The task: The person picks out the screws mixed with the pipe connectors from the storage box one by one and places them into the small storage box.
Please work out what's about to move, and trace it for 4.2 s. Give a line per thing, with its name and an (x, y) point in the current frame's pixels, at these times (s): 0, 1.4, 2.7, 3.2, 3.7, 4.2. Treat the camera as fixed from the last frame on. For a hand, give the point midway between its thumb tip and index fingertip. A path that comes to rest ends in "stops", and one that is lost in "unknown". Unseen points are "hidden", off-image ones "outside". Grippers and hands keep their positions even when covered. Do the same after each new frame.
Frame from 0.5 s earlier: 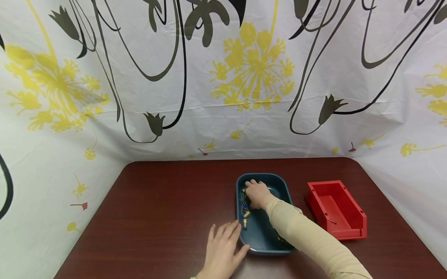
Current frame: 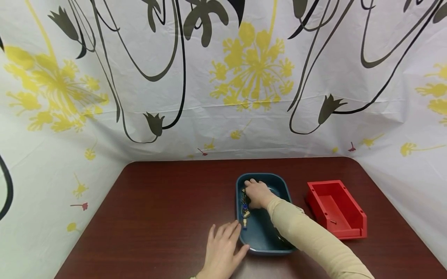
right hand: (254, 204) (258, 192) (285, 184) (302, 183) (318, 187) (332, 194)

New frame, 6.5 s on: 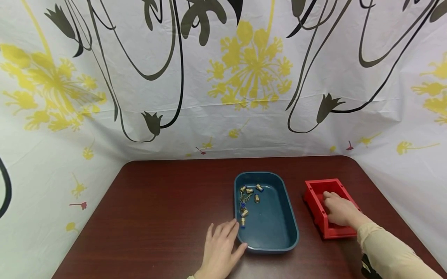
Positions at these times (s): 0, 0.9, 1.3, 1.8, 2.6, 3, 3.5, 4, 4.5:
right hand: (330, 216) (333, 204) (324, 190) (292, 182) (257, 193) (252, 197) (251, 201) stops

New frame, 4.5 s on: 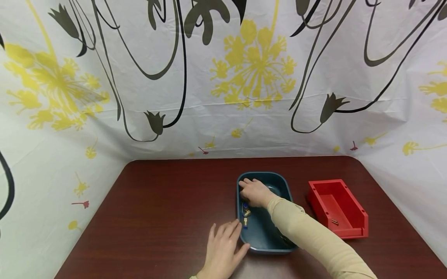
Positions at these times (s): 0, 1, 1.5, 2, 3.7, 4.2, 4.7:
right hand: (251, 202) (250, 200) (252, 195) (255, 189) (293, 179) (308, 178) (325, 181)

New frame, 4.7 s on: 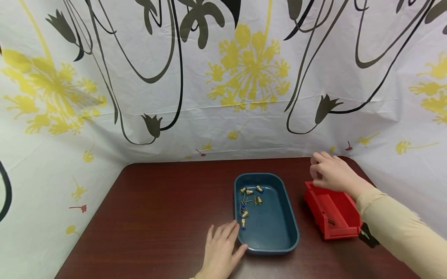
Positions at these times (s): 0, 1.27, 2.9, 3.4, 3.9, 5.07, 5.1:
right hand: (320, 181) (338, 198) (326, 216) (327, 216) (334, 209) (281, 186) (279, 187)

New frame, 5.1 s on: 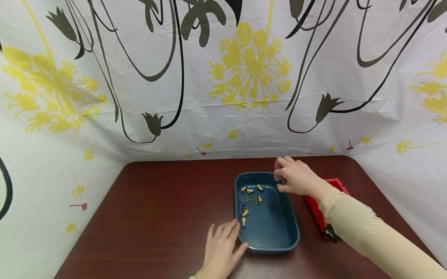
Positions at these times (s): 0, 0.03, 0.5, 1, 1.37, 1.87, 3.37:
right hand: (282, 185) (280, 186) (262, 189) (254, 194) (253, 197) (253, 200) (252, 201)

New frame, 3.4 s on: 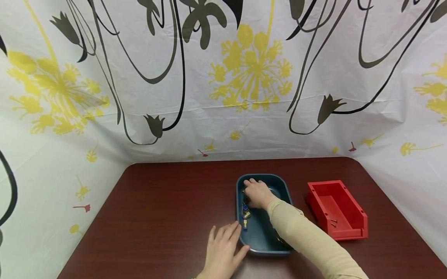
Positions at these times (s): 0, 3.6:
right hand: (253, 202) (330, 193)

